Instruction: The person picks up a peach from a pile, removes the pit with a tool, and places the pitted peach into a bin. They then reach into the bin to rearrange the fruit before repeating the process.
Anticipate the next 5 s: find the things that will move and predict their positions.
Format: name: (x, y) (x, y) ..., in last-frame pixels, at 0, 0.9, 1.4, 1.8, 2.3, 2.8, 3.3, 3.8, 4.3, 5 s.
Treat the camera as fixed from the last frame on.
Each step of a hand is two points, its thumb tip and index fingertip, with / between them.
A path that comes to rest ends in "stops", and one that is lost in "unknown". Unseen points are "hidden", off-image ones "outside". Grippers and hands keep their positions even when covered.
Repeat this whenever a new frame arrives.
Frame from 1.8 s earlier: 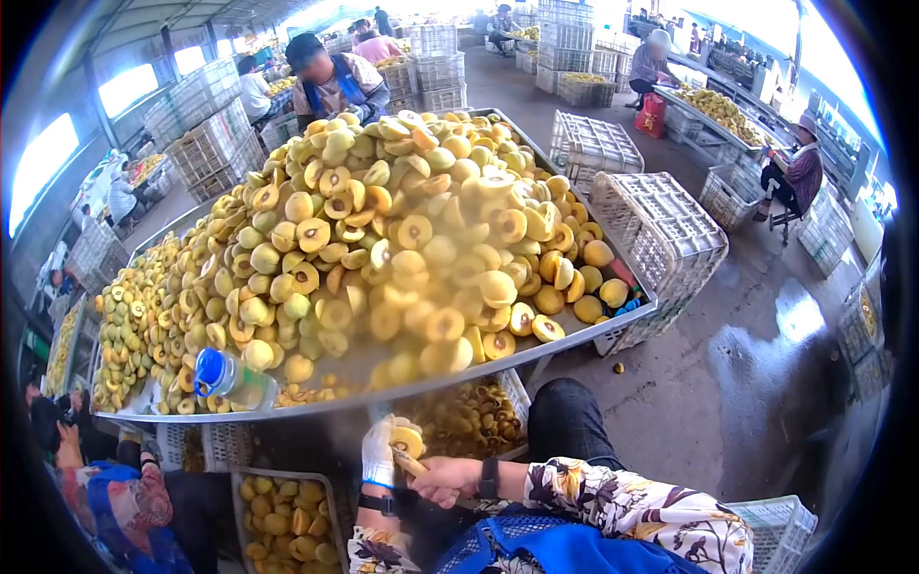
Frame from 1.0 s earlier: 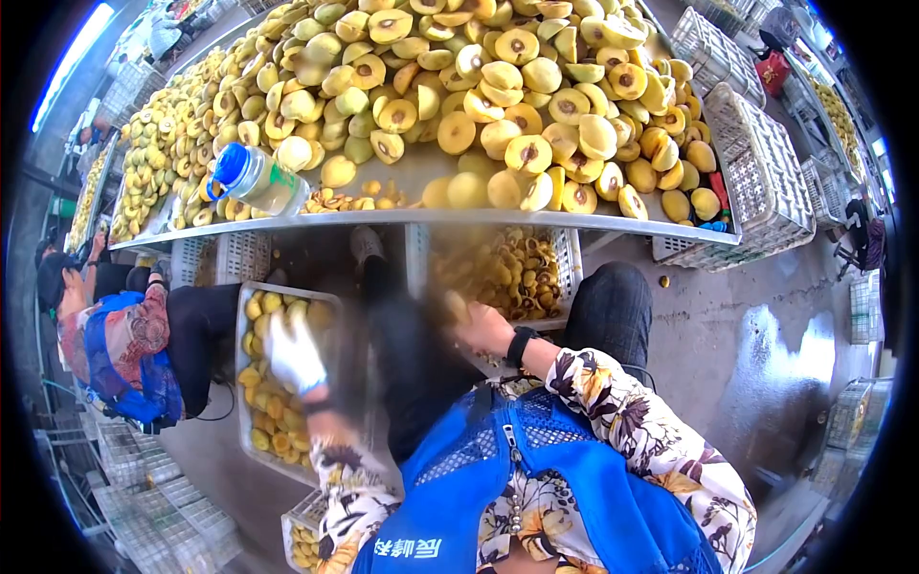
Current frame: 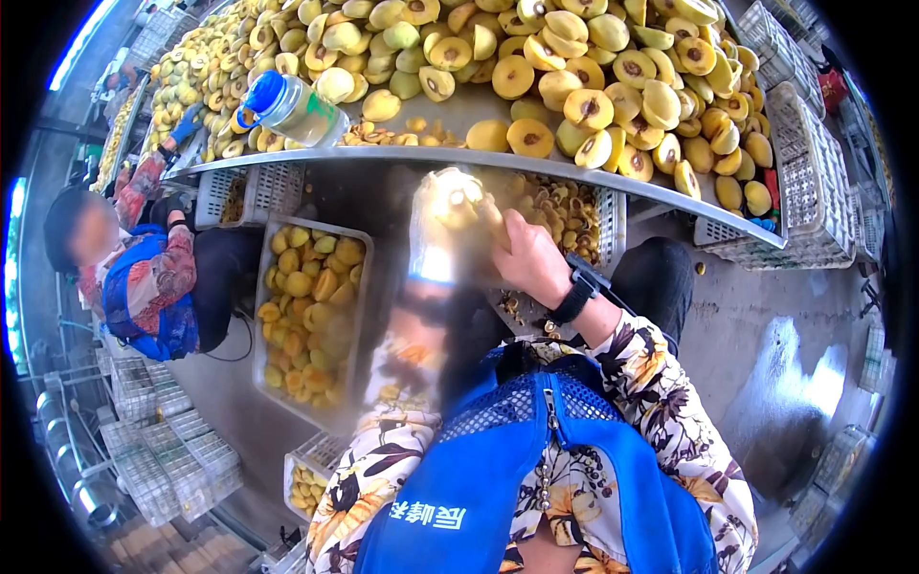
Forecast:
wooden-handled pitting tool: (495, 222) (481, 246) (479, 260) (471, 239) (513, 245) (507, 216) (496, 224) (486, 237) (481, 251) (521, 234)
yellow peach half: (459, 201) (470, 213) (485, 226) (359, 247) hidden hidden hidden hidden hidden hidden
yellow peach half: (488, 138) (488, 138) (488, 138) (488, 138) (497, 130) (440, 156) (480, 197) (479, 204) (486, 224) hidden
left hand: (428, 180)/(458, 176) (466, 203)/(471, 196) (473, 205)/(481, 197) (334, 239)/(353, 239) (484, 137)/(478, 123) (404, 123)/(441, 121) (462, 169)/(485, 176) (456, 180)/(467, 180) (465, 185)/(485, 197) (324, 259)/(309, 261)
right hand: (498, 245)/(508, 232) (481, 270)/(486, 258) (471, 292)/(473, 284) (475, 274)/(473, 268) (506, 265)/(516, 263) (504, 238)/(517, 224) (507, 250)/(513, 237) (484, 265)/(483, 259) (475, 282)/(474, 277) (507, 251)/(506, 254)

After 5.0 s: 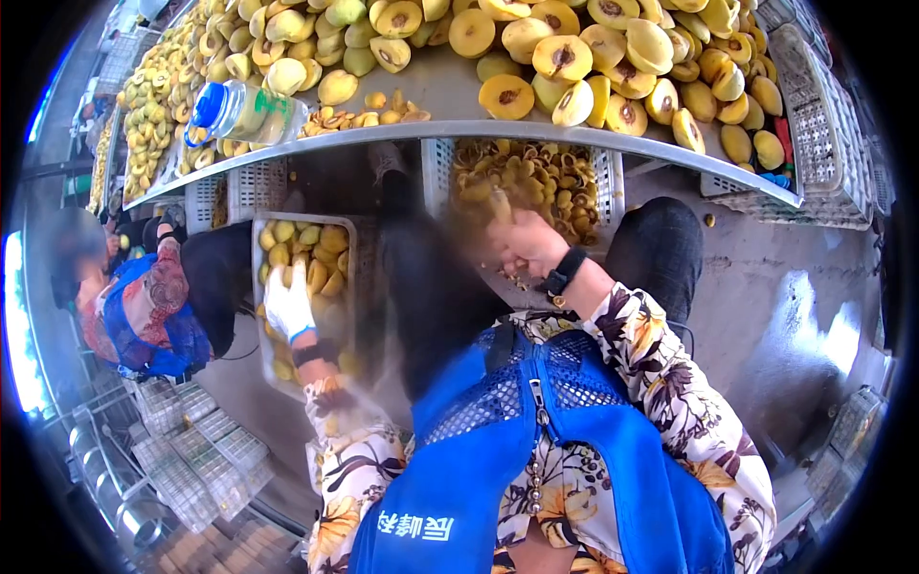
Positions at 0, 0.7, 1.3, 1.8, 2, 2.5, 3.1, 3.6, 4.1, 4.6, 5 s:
wooden-handled pitting tool: (500, 207) (570, 171) (465, 206) (471, 219) (476, 226) (470, 232) (473, 233) (479, 231) (468, 243) (479, 230) (497, 224)
yellow peach half: (505, 96) (486, 104) (431, 186) (452, 189) (463, 195) (465, 189) (472, 189) (486, 197) (493, 200) (461, 200) (285, 310)
left hand: (301, 258)/(287, 262) (499, 103)/(481, 71) (376, 182)/(418, 159) (390, 182)/(441, 168) (430, 180)/(463, 177) (432, 171)/(449, 161) (436, 166)/(457, 165) (464, 172)/(472, 169) (463, 176)/(476, 172) (429, 179)/(458, 186) (265, 305)/(266, 307)
right hand: (486, 228)/(485, 231) (546, 195)/(556, 177) (452, 226)/(469, 216) (473, 261)/(495, 238) (481, 268)/(500, 246) (468, 255)/(476, 246) (468, 271)/(473, 271) (475, 275)/(476, 261) (462, 278)/(467, 269) (474, 256)/(475, 246) (492, 250)/(496, 246)

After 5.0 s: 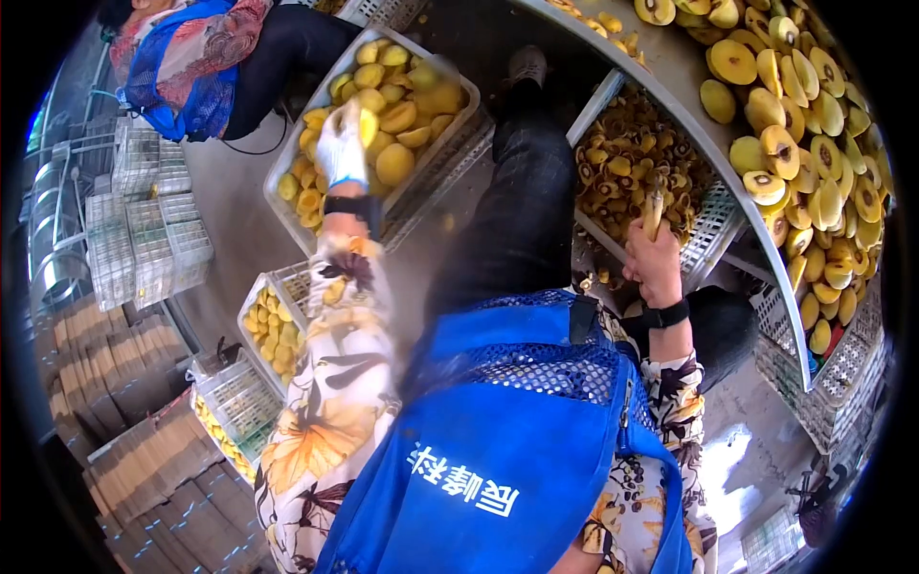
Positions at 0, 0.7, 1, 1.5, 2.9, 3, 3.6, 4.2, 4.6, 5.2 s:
wooden-handled pitting tool: (653, 212) (626, 218) (640, 224) (701, 252) (676, 215) (681, 216) (728, 212) (765, 209) (714, 168) (668, 211)
greenish peach half: (717, 100) (717, 100) (717, 100) (726, 88) (677, 172) (681, 182) hidden hidden hidden hidden
yellow peach half: (732, 62) (732, 62) (732, 62) (732, 62) (732, 62) (732, 62) (732, 62) (748, 113) (681, 167) (684, 171)
left hand: (359, 107)/(353, 110) (353, 196)/(327, 188) (684, 104)/(678, 83) (736, 108)/(734, 90) (690, 138)/(690, 149) (693, 137)/(695, 153) (549, 57)/(520, 33) (748, 138)/(754, 84) (685, 115)/(700, 146) (684, 138)/(687, 139)
right hand: (633, 228)/(636, 227) (610, 233)/(616, 233) (622, 238)/(627, 225) (685, 258)/(694, 252) (651, 239)/(649, 233) (656, 241)/(653, 230) (636, 217)/(640, 209) (749, 209)/(752, 195) (695, 182)/(711, 172) (659, 227)/(662, 225)

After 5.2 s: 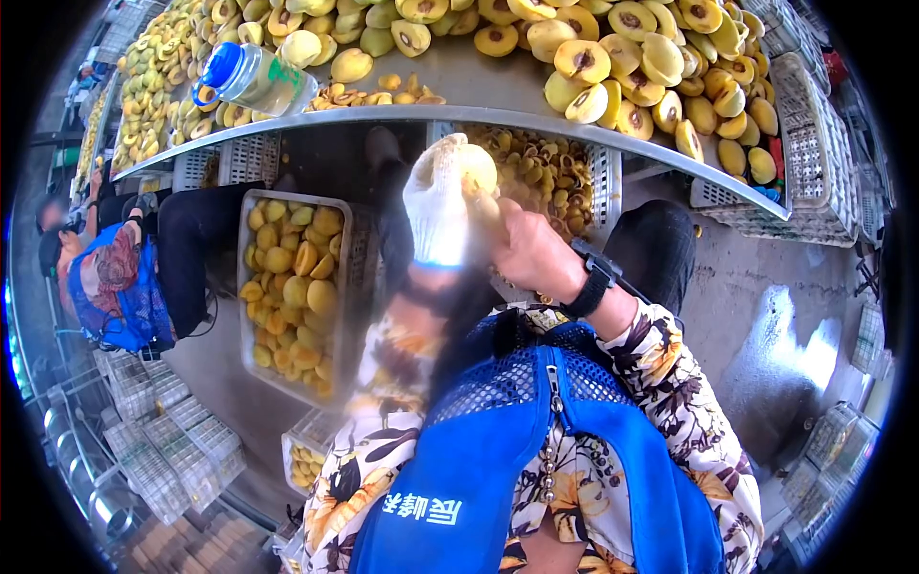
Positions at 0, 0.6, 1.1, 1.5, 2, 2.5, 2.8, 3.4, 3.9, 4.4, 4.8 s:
wooden-handled pitting tool: (490, 214) (411, 239) (473, 204) (516, 202) (580, 151) (526, 158) (511, 208) (510, 236) (508, 233) (470, 231) (502, 207)
yellow peach half: (477, 172) (405, 211) (284, 264) hidden hidden hidden hidden hidden hidden hidden hidden
yellow peach half: (582, 62) (582, 62) (582, 62) (585, 59) (535, 116) (472, 186) (480, 183) (485, 204) (509, 188) (423, 169) hidden
left hand: (449, 150)/(462, 144) (374, 203)/(404, 193) (273, 240)/(273, 241) (595, 65)/(554, 28) (535, 91)/(542, 90) (422, 152)/(476, 151) (430, 153)/(487, 160) (499, 149)/(513, 176) (493, 164)/(497, 153) (390, 159)/(417, 161) (303, 233)/(281, 236)
right hand: (488, 234)/(495, 228) (425, 254)/(429, 272) (480, 235)/(486, 235) (515, 233)/(526, 226) (550, 175)/(573, 137) (517, 193)/(532, 170) (516, 235)/(533, 220) (510, 263)/(518, 239) (497, 269)/(492, 258) (468, 270)/(464, 264) (492, 242)/(495, 242)

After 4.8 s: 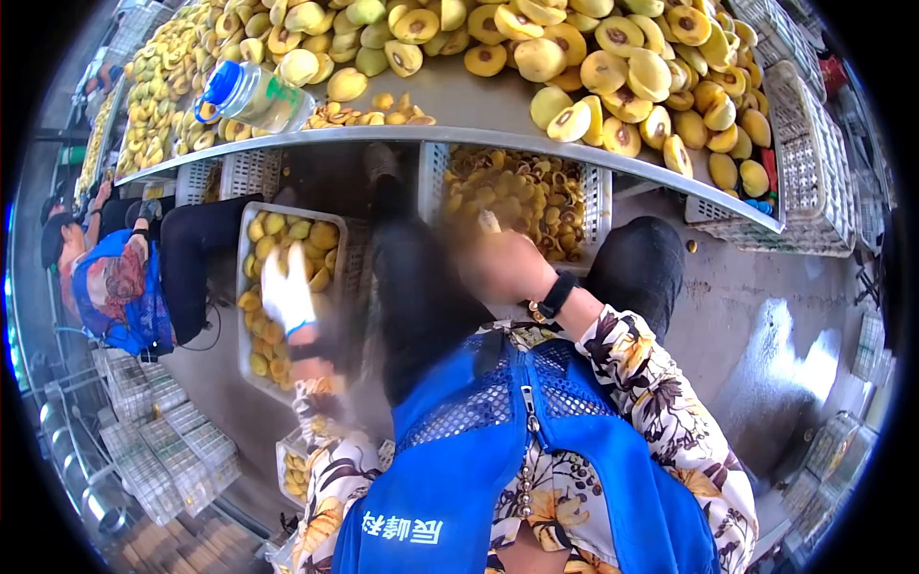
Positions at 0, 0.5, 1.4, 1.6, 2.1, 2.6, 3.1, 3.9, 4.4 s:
wooden-handled pitting tool: (490, 225) (600, 233) (483, 222) (486, 225) (467, 243) (464, 243) (499, 227) (521, 175) (497, 218)
pale yellow peach half: (569, 122) (568, 108) (465, 194) (474, 196) (466, 209) (455, 202) hidden hidden hidden
greenish peach half: (550, 108) (550, 108) (550, 108) (550, 108) (550, 108) (550, 108) (550, 108) (489, 200) (469, 203)
left hand: (298, 247)/(277, 250) (595, 127)/(582, 109) (430, 182)/(443, 168) (443, 189)/(452, 172) (425, 189)/(446, 185) (434, 181)/(455, 192) (407, 161)/(390, 148) (471, 138)/(518, 172) (430, 172)/(468, 175)
right hand: (479, 260)/(482, 260) (575, 241)/(576, 232) (490, 258)/(506, 241) (494, 268)/(506, 245) (466, 272)/(470, 242) (462, 290)/(459, 284) (493, 247)/(500, 244) (500, 211)/(509, 177) (502, 242)/(516, 239)

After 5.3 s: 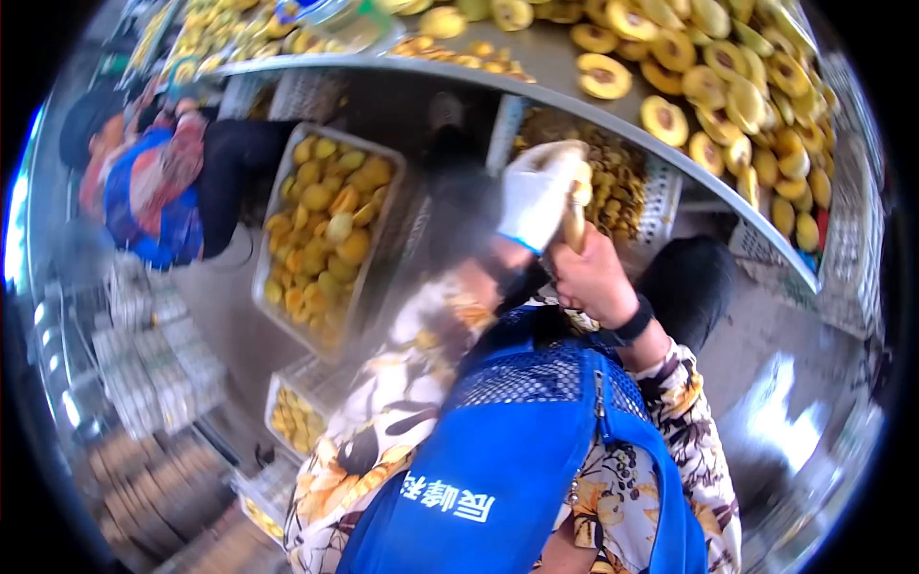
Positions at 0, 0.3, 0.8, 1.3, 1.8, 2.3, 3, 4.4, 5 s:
wooden-handled pitting tool: (573, 222) (566, 212) (570, 198) (697, 174) (586, 167) (592, 188) (572, 211) (578, 173) (745, 213)
yellow peach half: (603, 75) (603, 75) (603, 75) (632, 108) (549, 154) (594, 155) (578, 175) (337, 188) hidden
yellow peach half: (663, 119) (663, 119) (663, 119) (663, 119) (663, 119) (663, 119) (663, 119) (663, 119) (697, 129)
left hand: (575, 155)/(580, 150) (563, 135)/(578, 155) (423, 119)/(392, 106) (640, 135)/(644, 86) (529, 124)/(557, 125) (585, 149)/(588, 128) (564, 146)/(579, 146) (338, 167)/(324, 173) (695, 144)/(689, 113)
right hand: (552, 245)/(552, 245) (553, 241)/(550, 235) (559, 220)/(563, 212) (674, 180)/(667, 170) (576, 183)/(593, 175) (583, 225)/(599, 213) (563, 239)/(568, 225) (587, 198)/(587, 197) (724, 204)/(727, 200)

